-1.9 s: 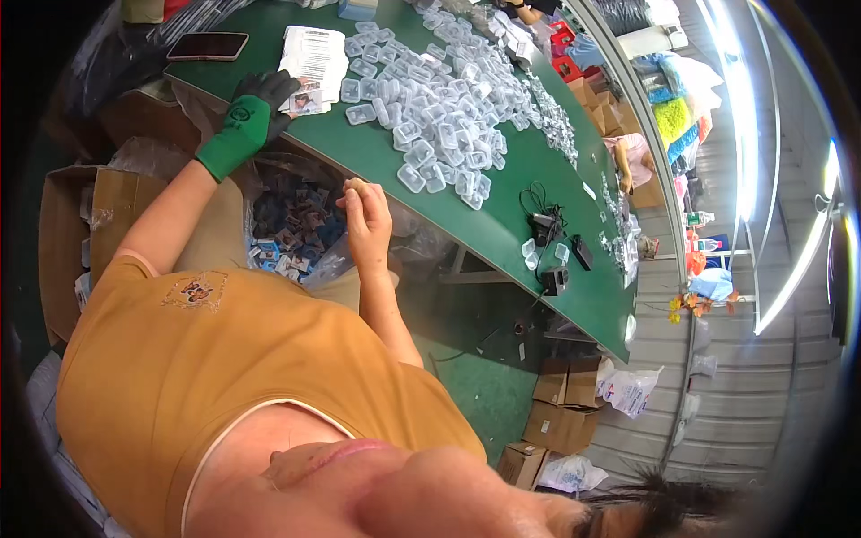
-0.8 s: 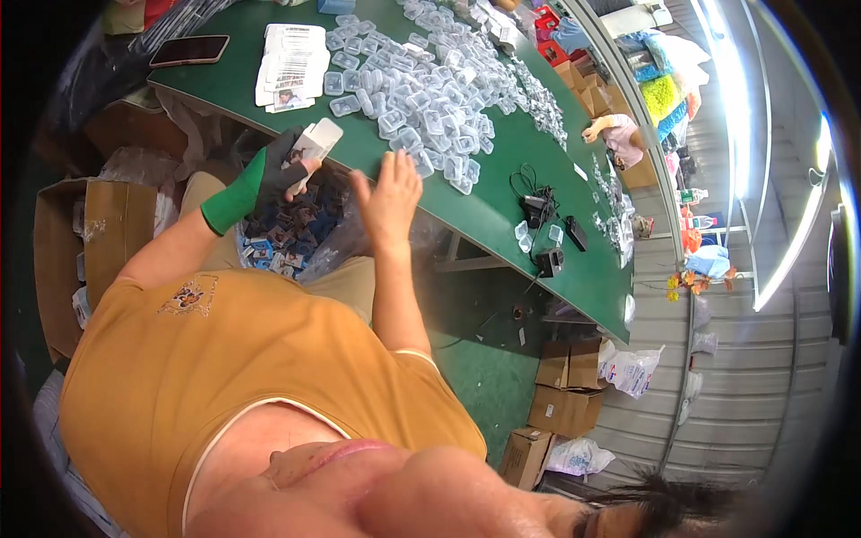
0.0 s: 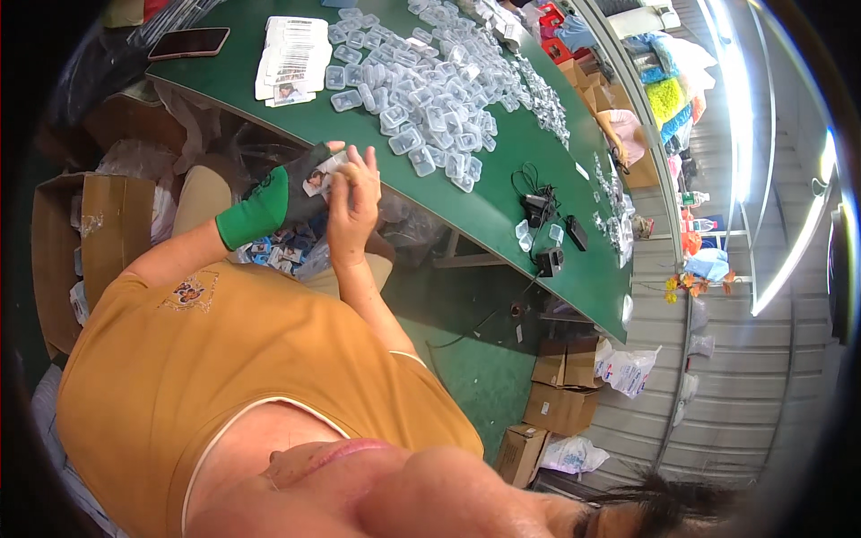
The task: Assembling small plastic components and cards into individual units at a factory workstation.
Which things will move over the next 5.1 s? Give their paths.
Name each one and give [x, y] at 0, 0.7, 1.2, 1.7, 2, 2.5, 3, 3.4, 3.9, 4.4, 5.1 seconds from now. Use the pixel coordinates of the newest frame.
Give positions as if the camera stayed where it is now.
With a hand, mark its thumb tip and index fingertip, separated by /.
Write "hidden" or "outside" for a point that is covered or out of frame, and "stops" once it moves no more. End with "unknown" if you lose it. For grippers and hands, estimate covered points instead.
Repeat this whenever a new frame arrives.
small printed paper carton: [326, 175] [319, 183] [317, 182] [323, 187] [328, 187] [322, 189] [320, 182] [375, 133] [339, 161] [334, 173] [312, 186]
left hand: [333, 192]/[337, 148] [315, 203]/[332, 163] [321, 192]/[327, 138] [317, 203]/[344, 144] [321, 201]/[350, 155] [326, 204]/[344, 135] [318, 196]/[354, 136] [334, 157]/[350, 82] [321, 192]/[338, 147] [321, 190]/[335, 157] [313, 195]/[334, 127]
right hand: [336, 177]/[340, 164] [350, 170]/[340, 161] [336, 182]/[341, 162] [336, 184]/[334, 172] [339, 182]/[339, 178] [334, 194]/[334, 182] [329, 190]/[335, 170] [381, 150]/[387, 148] [337, 176]/[357, 140] [398, 167]/[382, 155] [326, 188]/[326, 175]

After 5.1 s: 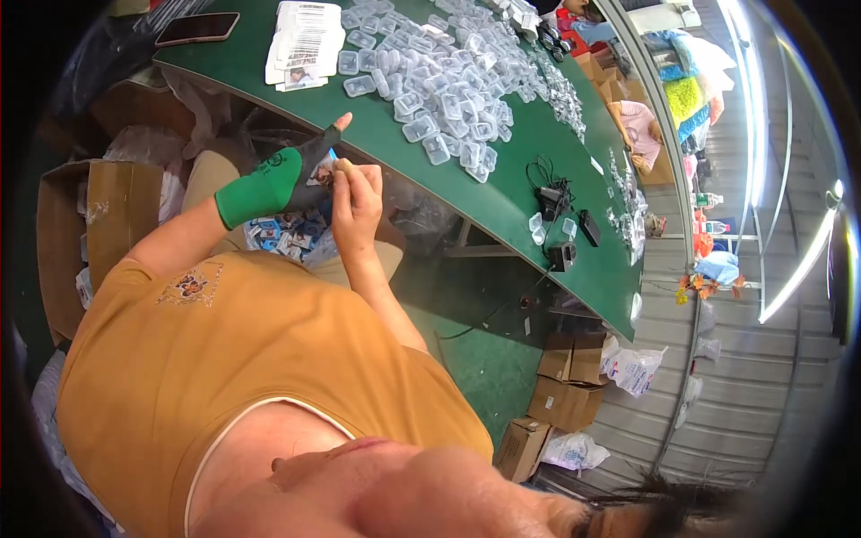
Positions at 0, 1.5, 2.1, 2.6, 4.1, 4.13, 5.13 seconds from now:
small printed paper carton: [299, 75] [332, 140] [335, 142] [337, 149] [332, 150] stops
small clear plastic case: [418, 129] [418, 129] [430, 121] [367, 138] hidden hidden hidden
left hand: [324, 180]/[346, 112] [317, 148]/[336, 109] [332, 166]/[335, 126] [338, 170]/[347, 115] [336, 169]/[341, 130] [336, 171]/[342, 132] [337, 169]/[343, 97]
right hand: [338, 173]/[338, 160] [346, 143]/[345, 130] [418, 127]/[441, 110] [376, 140]/[386, 131] [347, 156]/[344, 146] [362, 152]/[354, 142] [353, 160]/[351, 147]

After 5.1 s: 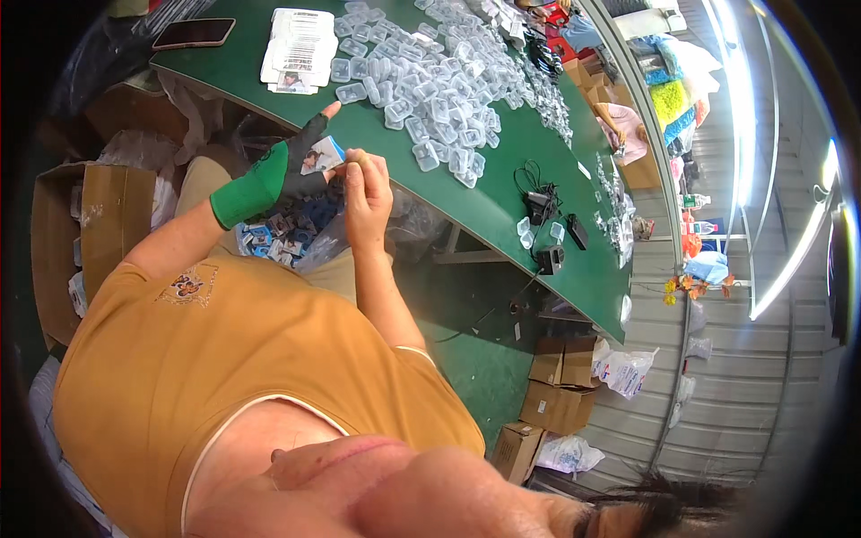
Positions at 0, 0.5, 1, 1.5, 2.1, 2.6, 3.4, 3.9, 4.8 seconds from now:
small printed paper carton: [321, 157] [326, 167] [345, 139] [342, 140] [323, 156] [324, 160] hidden hidden hidden
small printed paper carton: [291, 81] [291, 81] [291, 81] [291, 81] [291, 81] [291, 81] [291, 81] [290, 95] [316, 152]
left hand: [328, 174]/[335, 104] [328, 178]/[359, 114] [334, 169]/[352, 111] [342, 173]/[348, 122] [316, 169]/[342, 108] [316, 174]/[346, 113] [307, 177]/[327, 110] [283, 109]/[284, 84] [299, 164]/[323, 120]
right hand: [344, 166]/[342, 153] [346, 153]/[341, 145] [345, 153]/[364, 122] [336, 154]/[358, 126] [333, 144]/[334, 135] [340, 156]/[341, 146] [348, 176]/[349, 162] [349, 173]/[346, 165] [330, 156]/[327, 148]

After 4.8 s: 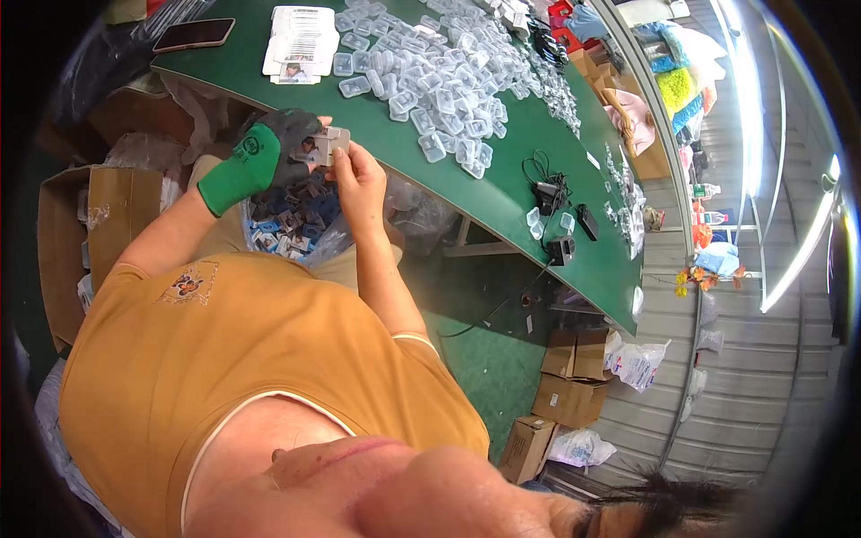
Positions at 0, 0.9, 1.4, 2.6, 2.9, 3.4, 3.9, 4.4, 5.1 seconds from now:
small printed paper carton: [321, 147] [330, 147] [333, 163] [322, 168] [327, 157] [321, 159] [392, 118] [343, 149] [328, 167]
small clear plastic case: [432, 147] [374, 152] [352, 147] hidden hidden hidden hidden hidden hidden
left hand: [305, 160]/[328, 115] [326, 175]/[331, 127] [328, 183]/[342, 135] [325, 187]/[345, 107] [333, 177]/[340, 96] [322, 172]/[361, 113] [339, 156]/[349, 85] [331, 182]/[350, 136] [314, 185]/[343, 129]
right hand: [336, 150]/[333, 142] [364, 173]/[379, 149] [353, 157]/[359, 147] [348, 164]/[348, 156] [355, 166]/[353, 154] [337, 167]/[346, 152] [383, 137]/[398, 123] [341, 161]/[362, 129] [351, 148]/[338, 141]

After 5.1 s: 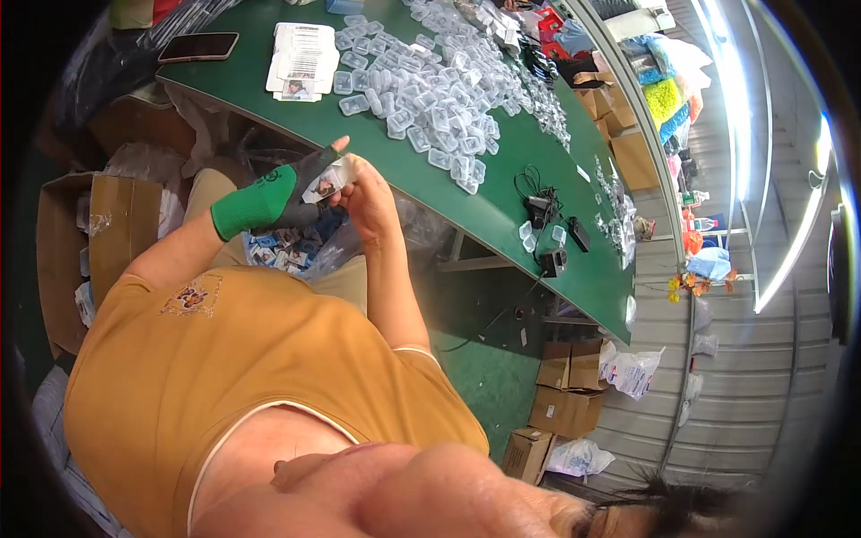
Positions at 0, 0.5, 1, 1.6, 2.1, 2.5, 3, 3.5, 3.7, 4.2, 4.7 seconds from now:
small printed paper carton: [295, 89] [295, 89] [295, 89] [298, 91] [328, 152] [326, 156] [297, 143] [295, 141] [287, 142] [315, 163] [316, 167]
small clear plastic case: [354, 105] [354, 105] [354, 105] [354, 105] [354, 105] [354, 105] [345, 105] [347, 117] [349, 123] [352, 138] hidden
left hand: [314, 199]/[343, 145] [326, 182]/[340, 122] [303, 172]/[312, 118] [280, 103]/[294, 73] [305, 145]/[320, 123] [311, 172]/[327, 134] [298, 163]/[297, 127] [300, 162]/[297, 128] [291, 160]/[287, 126] [317, 179]/[317, 140] [322, 183]/[321, 146]
right hand: [350, 164]/[338, 157] [343, 178]/[344, 163] [342, 187]/[350, 170] [330, 182]/[331, 171] [353, 146]/[356, 132] [342, 154]/[347, 144] [323, 136]/[346, 107] [318, 146]/[336, 113] [314, 149]/[324, 118] [366, 132]/[366, 128] [326, 170]/[321, 160]

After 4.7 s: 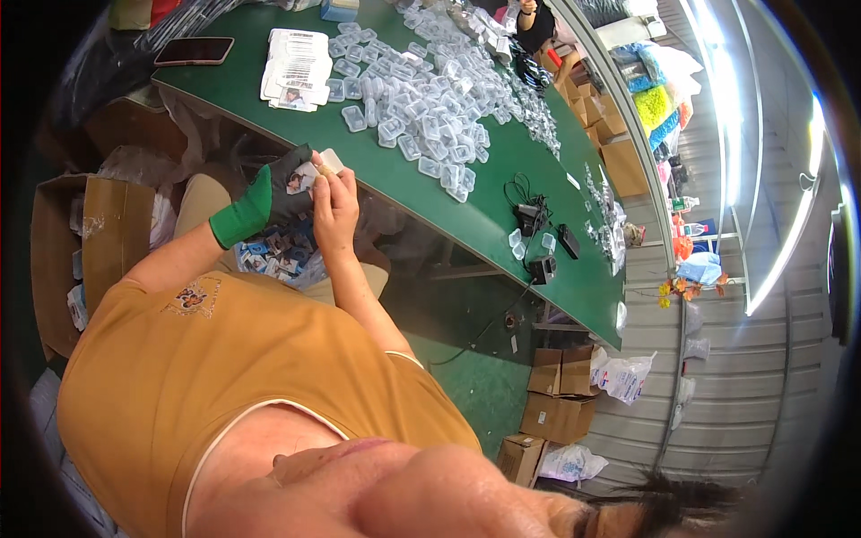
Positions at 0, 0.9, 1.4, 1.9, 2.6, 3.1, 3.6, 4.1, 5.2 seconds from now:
small printed paper carton: [309, 175] [320, 185] [316, 193] [322, 193] [315, 189] [310, 190] [358, 156] [324, 172] [310, 182]
left hand: [314, 191]/[314, 154] [315, 201]/[339, 140] [316, 201]/[338, 145] [319, 204]/[345, 145] [322, 205]/[332, 136] [314, 200]/[351, 152] [325, 189]/[341, 127] [317, 199]/[329, 151] [309, 191]/[328, 128]
right hand: [319, 177]/[314, 167] [353, 177]/[337, 173] [334, 180]/[333, 181] [347, 179]/[335, 181] [333, 193]/[333, 180] [320, 198]/[330, 179] [361, 170]/[364, 167] [319, 189]/[333, 162] [318, 192]/[322, 176]

